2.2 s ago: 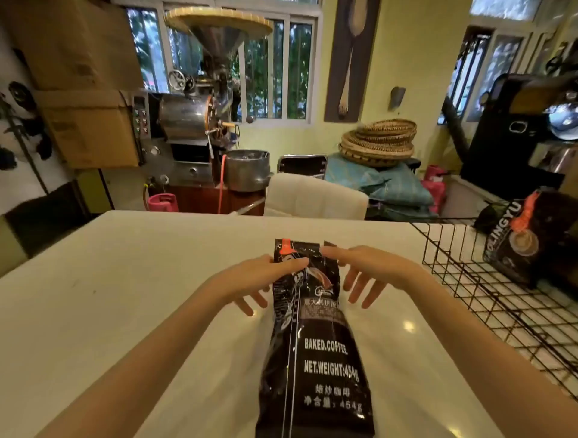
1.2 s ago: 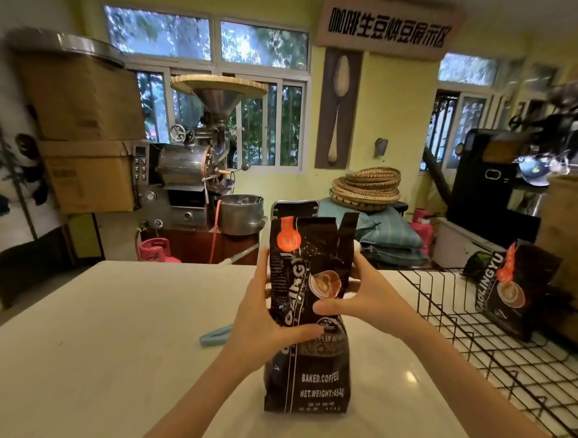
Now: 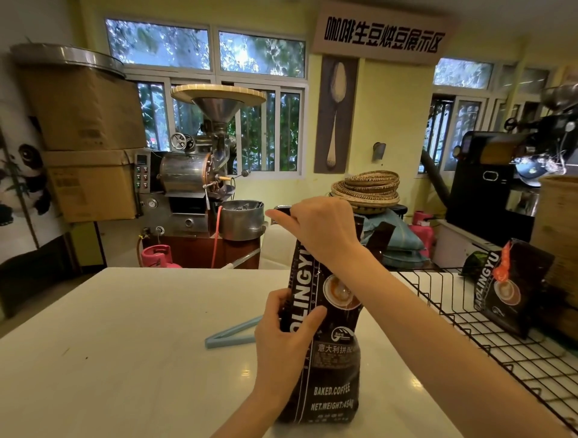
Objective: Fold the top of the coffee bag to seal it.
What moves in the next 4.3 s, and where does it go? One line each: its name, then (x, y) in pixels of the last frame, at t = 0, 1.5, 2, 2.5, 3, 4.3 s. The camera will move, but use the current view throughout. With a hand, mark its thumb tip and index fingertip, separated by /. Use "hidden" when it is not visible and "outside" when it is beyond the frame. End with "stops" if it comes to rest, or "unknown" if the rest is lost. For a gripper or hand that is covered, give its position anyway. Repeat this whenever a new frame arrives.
black coffee bag with white lettering: (323, 323) (291, 316) (290, 310) (295, 312) (301, 307) (302, 325)
left hand: (326, 310)/(306, 294) (345, 245)/(315, 245) (337, 245)/(312, 255) (355, 241)/(346, 211) (284, 265)/(283, 267) (281, 267)/(284, 242)
right hand: (270, 208)/(309, 233) (304, 319)/(318, 302) (310, 322)/(312, 319) (308, 310)/(322, 290) (314, 268)/(308, 262) (321, 272)/(322, 251)

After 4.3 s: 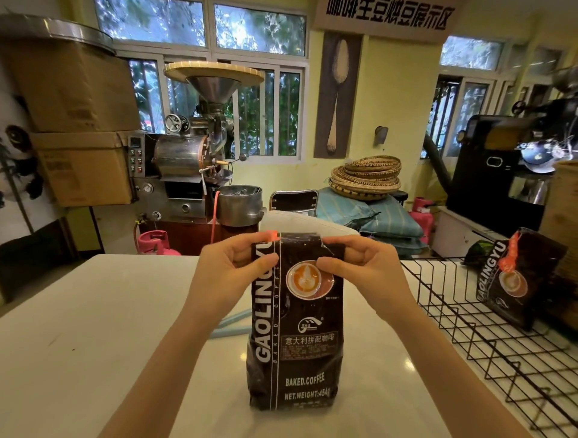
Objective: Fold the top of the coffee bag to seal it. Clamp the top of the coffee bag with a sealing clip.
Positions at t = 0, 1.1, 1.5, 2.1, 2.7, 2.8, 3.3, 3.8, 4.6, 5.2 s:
black coffee bag with white lettering: (296, 321) (298, 326) (299, 322) (300, 322) (298, 331) stops
light blue sealing clip: (232, 323) (232, 323) (234, 325) (241, 258) (305, 270) (310, 269) (307, 267) (307, 263) (331, 264) (312, 264)
left hand: (275, 258)/(278, 231) (260, 245)/(280, 255) (233, 331)/(238, 320) (233, 269)/(241, 268) (292, 269)/(288, 228) (300, 271)/(293, 233) (295, 269)/(290, 238) (292, 268)/(287, 239) (344, 255)/(334, 248) (303, 296)/(257, 237)
right hand: (318, 264)/(320, 241) (322, 255)/(318, 247) (325, 253)/(318, 246) (329, 253)/(322, 245) (325, 257)/(316, 256) (330, 256)/(317, 255) (341, 251)/(334, 224) (340, 264)/(333, 258) (345, 266)/(335, 255) (343, 263)/(338, 254)

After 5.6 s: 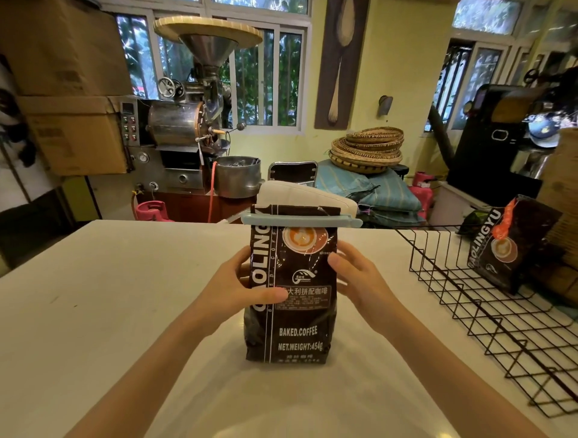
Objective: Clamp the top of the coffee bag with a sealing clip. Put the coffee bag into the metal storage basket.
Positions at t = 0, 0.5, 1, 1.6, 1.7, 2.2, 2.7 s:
black coffee bag with white lettering: (292, 285) (291, 284) (408, 215) outside outside outside outside
light blue sealing clip: (301, 220) (303, 218) (433, 138) outside outside outside outside
left hand: (288, 298)/(278, 252) (287, 288)/(272, 247) (398, 221)/(388, 184) outside outside outside outside
right hand: (323, 257)/(318, 238) (302, 295)/(315, 272) (421, 232)/(434, 210) outside outside outside outside

